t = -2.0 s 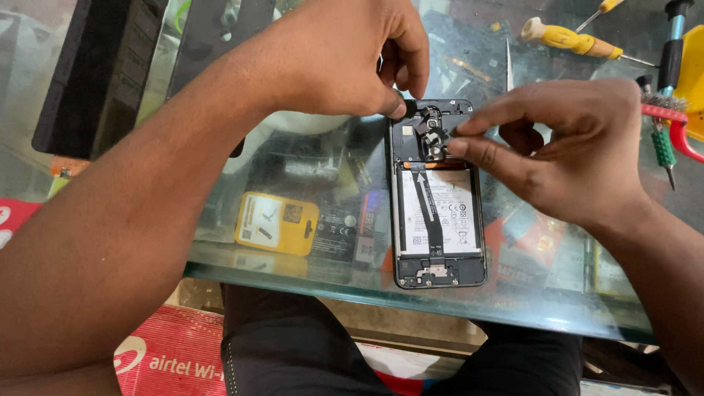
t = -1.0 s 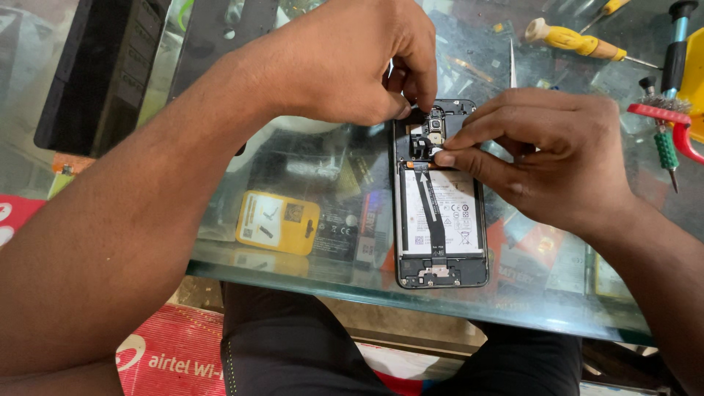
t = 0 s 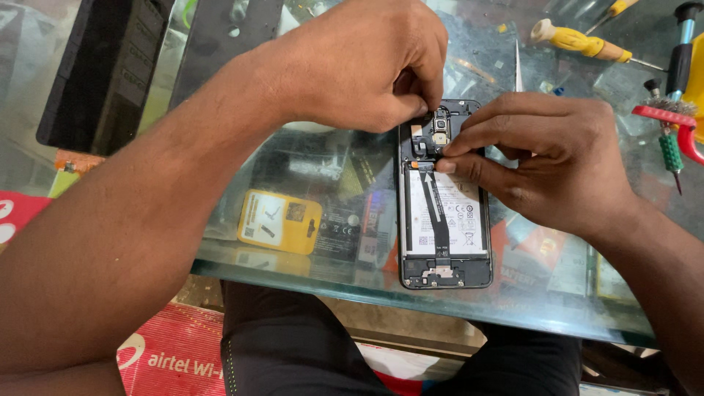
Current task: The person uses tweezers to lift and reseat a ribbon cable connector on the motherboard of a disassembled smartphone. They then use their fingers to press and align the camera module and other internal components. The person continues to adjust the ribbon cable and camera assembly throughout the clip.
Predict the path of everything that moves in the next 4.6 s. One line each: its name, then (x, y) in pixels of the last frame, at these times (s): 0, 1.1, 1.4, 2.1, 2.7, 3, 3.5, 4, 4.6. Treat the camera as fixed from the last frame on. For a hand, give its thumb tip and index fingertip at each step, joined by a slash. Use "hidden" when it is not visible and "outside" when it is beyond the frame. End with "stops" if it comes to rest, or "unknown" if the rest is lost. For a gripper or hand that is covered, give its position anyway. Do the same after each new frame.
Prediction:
metal tweezers: (518, 77) (518, 77) (518, 77) (518, 77) (518, 77) (518, 77) (535, 105) stops
left hand: (405, 96)/(421, 106) (402, 107)/(425, 110) (401, 111)/(405, 106) (414, 108)/(421, 102) (418, 108)/(417, 97) (414, 116)/(419, 102) stops
right hand: (451, 165)/(455, 151) (450, 165)/(455, 152) (448, 163)/(452, 149) (451, 168)/(453, 151) (638, 20)/(631, 25) (621, 19)/(619, 19) (538, 107)/(547, 72) (544, 128)/(560, 120) (535, 130)/(553, 118)

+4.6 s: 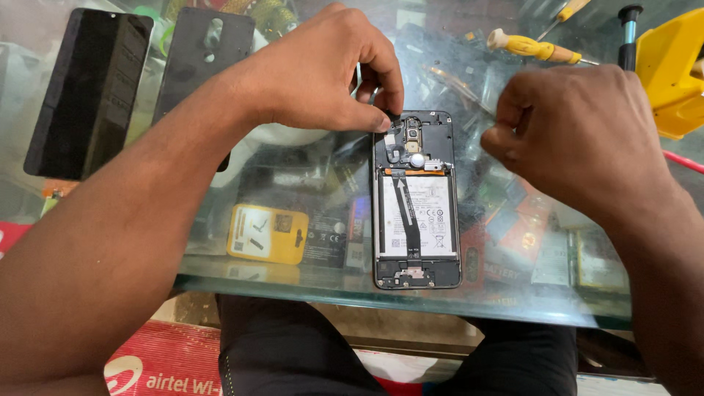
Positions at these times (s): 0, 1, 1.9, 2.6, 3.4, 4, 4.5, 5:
metal tweezers: (493, 113) (578, 77) (521, 110) (519, 102) (521, 97) (521, 109) stops
left hand: (380, 126)/(387, 111) (379, 140)/(387, 123) (382, 140)/(389, 123) (378, 140)/(390, 122) (378, 144)/(387, 114) (378, 145)/(386, 112) (378, 146)/(372, 109) (378, 143)/(370, 108)
right hand: (499, 131)/(514, 119) (533, 77)/(508, 76) (482, 113)/(468, 115) (488, 103)/(471, 112) (487, 98)/(478, 106) (480, 111)/(468, 113) (474, 111)/(463, 115) (474, 112)/(464, 117)

